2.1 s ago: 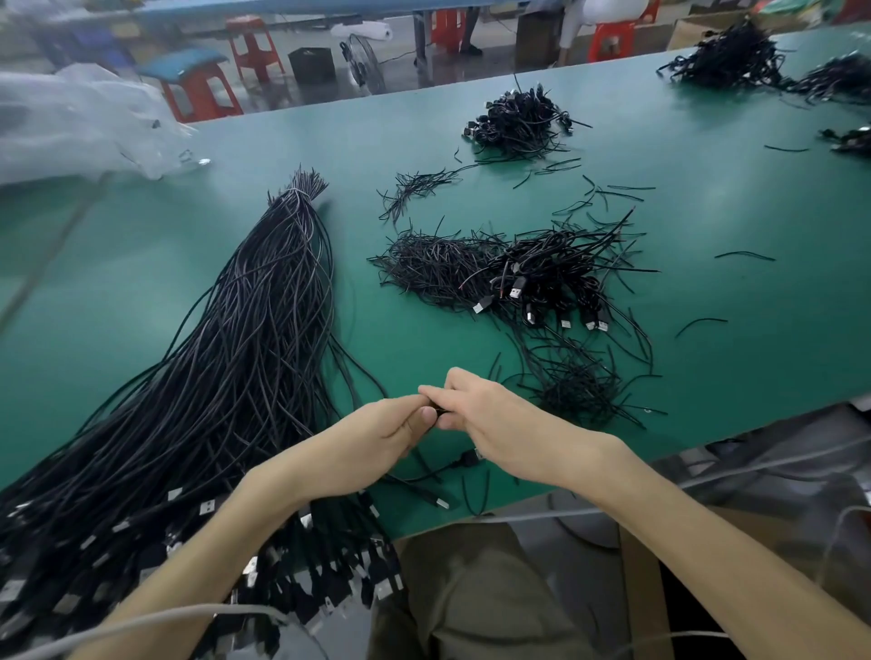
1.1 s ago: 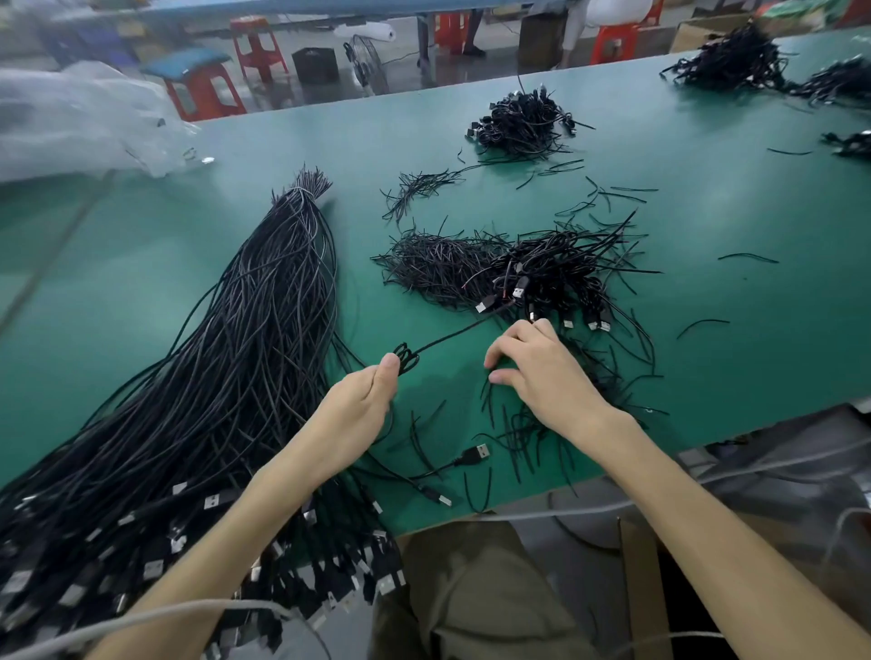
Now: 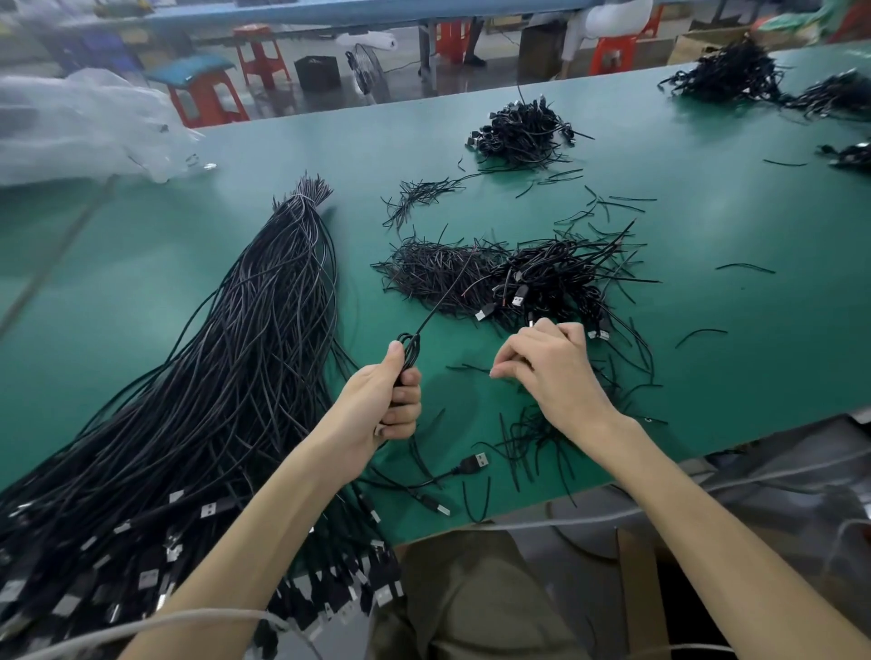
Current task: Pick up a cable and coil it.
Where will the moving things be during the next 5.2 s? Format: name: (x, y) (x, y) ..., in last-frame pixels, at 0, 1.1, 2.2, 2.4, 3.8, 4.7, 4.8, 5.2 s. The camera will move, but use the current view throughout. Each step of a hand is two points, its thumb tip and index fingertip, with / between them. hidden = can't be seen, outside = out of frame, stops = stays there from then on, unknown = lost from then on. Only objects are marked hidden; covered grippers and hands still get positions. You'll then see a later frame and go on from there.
black USB cable: (406, 354) (428, 362) (435, 362) (435, 358) (418, 327) (427, 327) (421, 326) (412, 320)
short black twist tie: (474, 369) (424, 356) hidden hidden hidden hidden hidden hidden
left hand: (402, 342)/(406, 384) (417, 343)/(424, 392) (424, 336)/(423, 394) (426, 327)/(412, 384) (404, 305)/(411, 362) (431, 343)/(422, 322) (427, 340)/(416, 321) (427, 318)/(399, 329)
right hand: (490, 366)/(499, 370) (447, 365)/(444, 366) (424, 395)/(421, 346) (420, 384)/(423, 357) (414, 348)/(425, 346) (440, 333)/(443, 340) (430, 339)/(434, 345) (429, 340)/(440, 349)

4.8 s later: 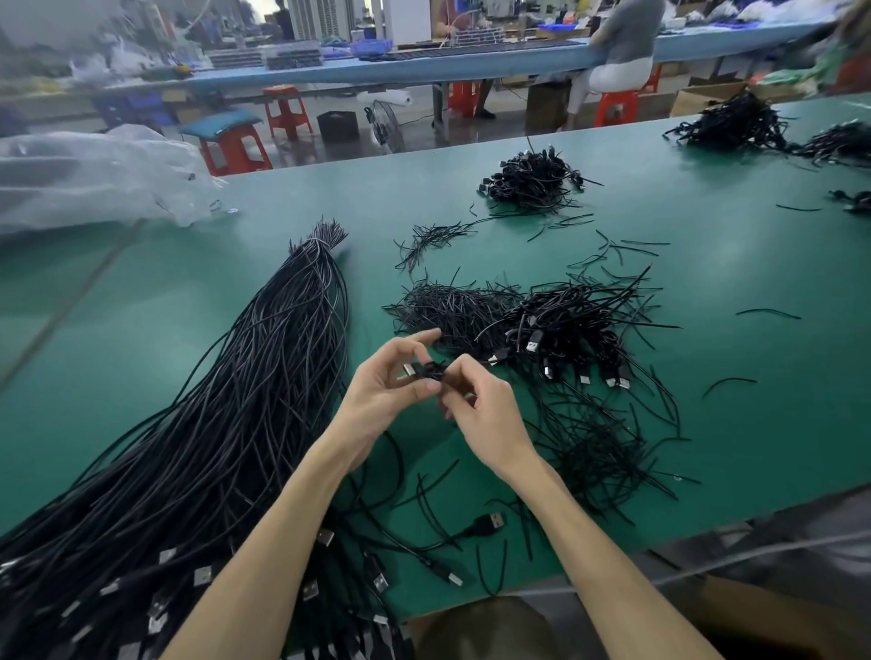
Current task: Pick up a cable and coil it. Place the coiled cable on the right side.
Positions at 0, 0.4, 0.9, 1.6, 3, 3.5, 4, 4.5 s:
black USB cable: (433, 372) (424, 366) (433, 373) (413, 393) hidden hidden hidden hidden
black USB cable: hidden hidden hidden hidden (358, 340) (432, 409) (413, 330) (380, 394)
left hand: (439, 387)/(427, 367) (439, 364)/(410, 375) (432, 388)/(444, 343) (429, 356)/(415, 414) (386, 366)/(375, 390) (388, 406)/(393, 417) (309, 300)/(351, 302) (237, 341)/(259, 347)
right hand: (442, 386)/(446, 393) (441, 386)/(452, 397) (453, 377)/(458, 388) (440, 385)/(444, 399) (509, 350)/(514, 287) (479, 403)/(448, 407) (466, 388)/(457, 411) (445, 409)/(460, 454)

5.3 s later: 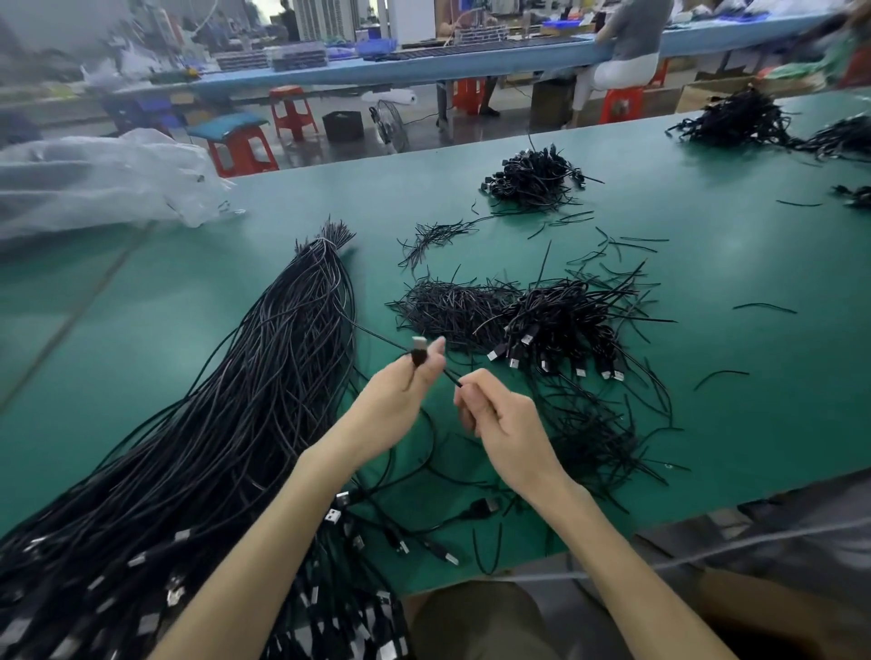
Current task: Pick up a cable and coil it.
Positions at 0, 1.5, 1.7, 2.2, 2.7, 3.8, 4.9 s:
black USB cable: (444, 370) (427, 394) (424, 383) (433, 380) (441, 397) (424, 422) (381, 341)
left hand: (444, 352)/(448, 344) (449, 405)/(436, 400) (431, 373)/(448, 387) (409, 332)/(413, 383) (445, 363)/(482, 381) (435, 428)/(420, 435) (378, 345)/(384, 372)
right hand: (464, 381)/(459, 406) (454, 397)/(449, 415) (448, 401)/(437, 414) (433, 415)/(431, 399) (439, 411)/(445, 373) (457, 426)/(437, 418) (447, 404)/(437, 365)

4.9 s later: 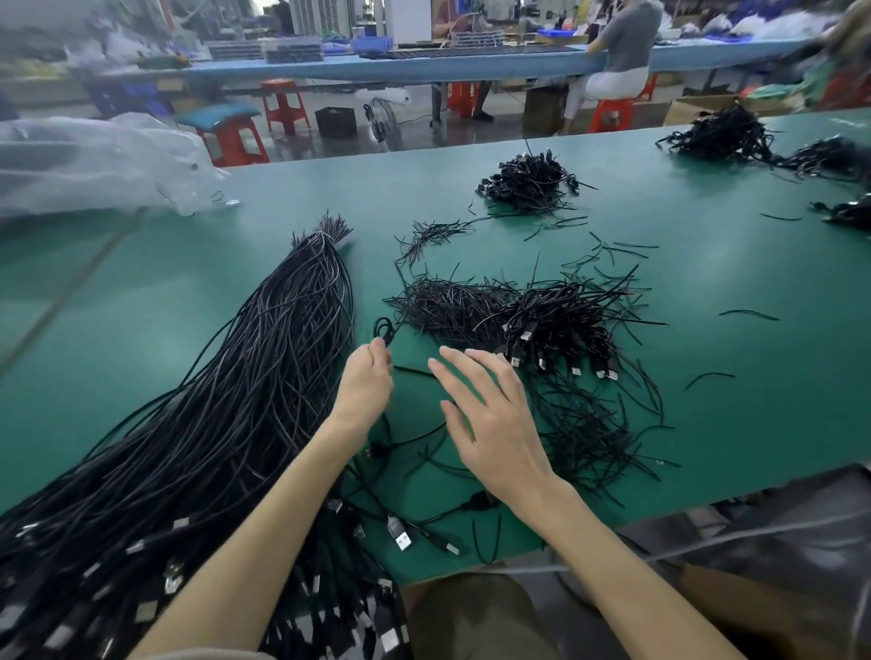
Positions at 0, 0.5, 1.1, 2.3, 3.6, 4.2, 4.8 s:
black USB cable: (382, 335) (398, 341) (401, 343) (425, 357) (429, 372) (422, 365) (424, 367)
left hand: (379, 338)/(385, 365) (391, 344)/(399, 377) (393, 347)/(397, 377) (412, 352)/(415, 386) (414, 363)/(414, 401) (407, 358)/(403, 393) (405, 360)/(400, 393)
right hand: (448, 398)/(440, 359) (465, 363)/(477, 348) (483, 350)/(485, 343) (430, 371)/(427, 380) (424, 392)/(431, 385) (424, 382)/(422, 386) (425, 384)/(424, 404)

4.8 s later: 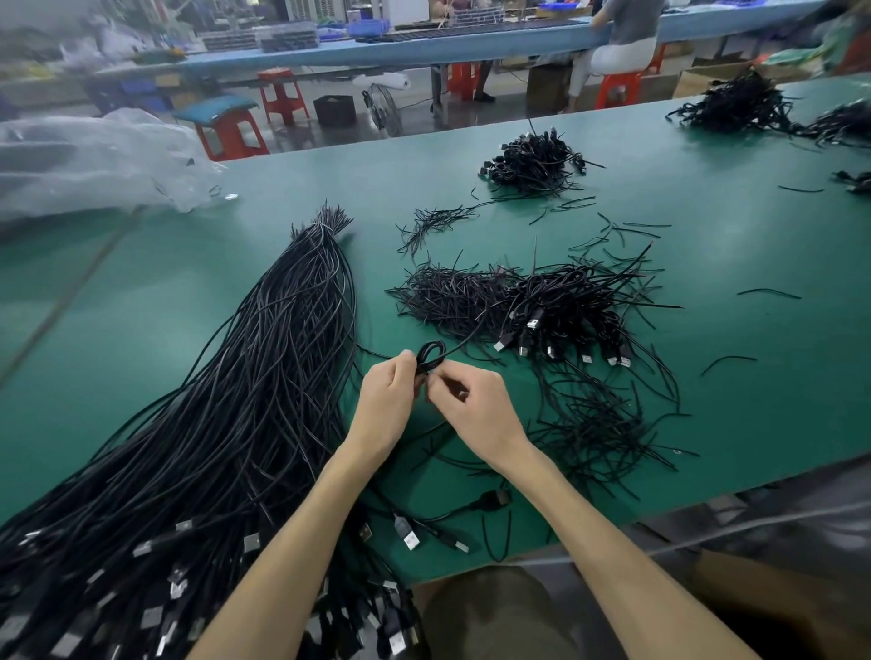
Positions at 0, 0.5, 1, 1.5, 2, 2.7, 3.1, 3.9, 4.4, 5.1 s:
black USB cable: (427, 359) (424, 367) (423, 368) (421, 363) (425, 359) (434, 360) (433, 362) (426, 367) (439, 360) (576, 262)
left hand: (409, 353)/(404, 387) (398, 361)/(428, 353) (424, 372)/(439, 342) (411, 344)/(420, 346) (426, 381)/(439, 349) (426, 349)/(443, 354) (429, 340)/(426, 352) (422, 337)/(423, 366) (421, 361)/(427, 359) (318, 379)/(286, 362)
right hand: (430, 378)/(429, 398) (441, 377)/(446, 398) (434, 385)/(437, 398) (438, 378)/(444, 394) (441, 371)/(441, 388) (438, 375)/(438, 389) (439, 378)/(444, 393) (440, 373)/(440, 390) (453, 352)/(445, 376) (558, 257)/(569, 260)

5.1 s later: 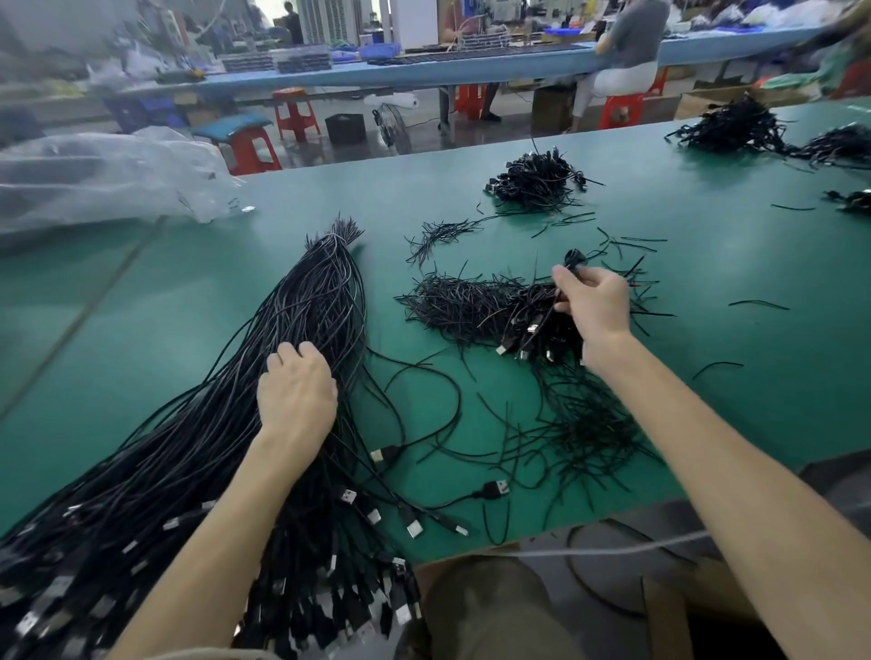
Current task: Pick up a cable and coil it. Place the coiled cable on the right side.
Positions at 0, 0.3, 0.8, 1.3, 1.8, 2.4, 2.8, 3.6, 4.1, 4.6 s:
black USB cable: hidden hidden (391, 341) (423, 333) (415, 386) (442, 381) (423, 378) (428, 387) (414, 371) (405, 395)
left hand: (331, 378)/(301, 361) (310, 368)/(308, 367) (412, 375)/(414, 377) (352, 339)/(375, 332) (350, 312)/(375, 304) (455, 394)/(458, 412) (418, 343)/(456, 339) (449, 403)/(447, 386) (424, 363)/(442, 346) (441, 399)/(413, 460)
right hand: (556, 266)/(566, 270) (560, 296)/(579, 276) (430, 380)/(406, 342) (499, 365)/(490, 395) (465, 407)/(463, 414) (457, 367)/(461, 408) (432, 397)/(432, 430) (452, 368)/(448, 390) (440, 379)/(427, 402) (427, 406)/(452, 431)

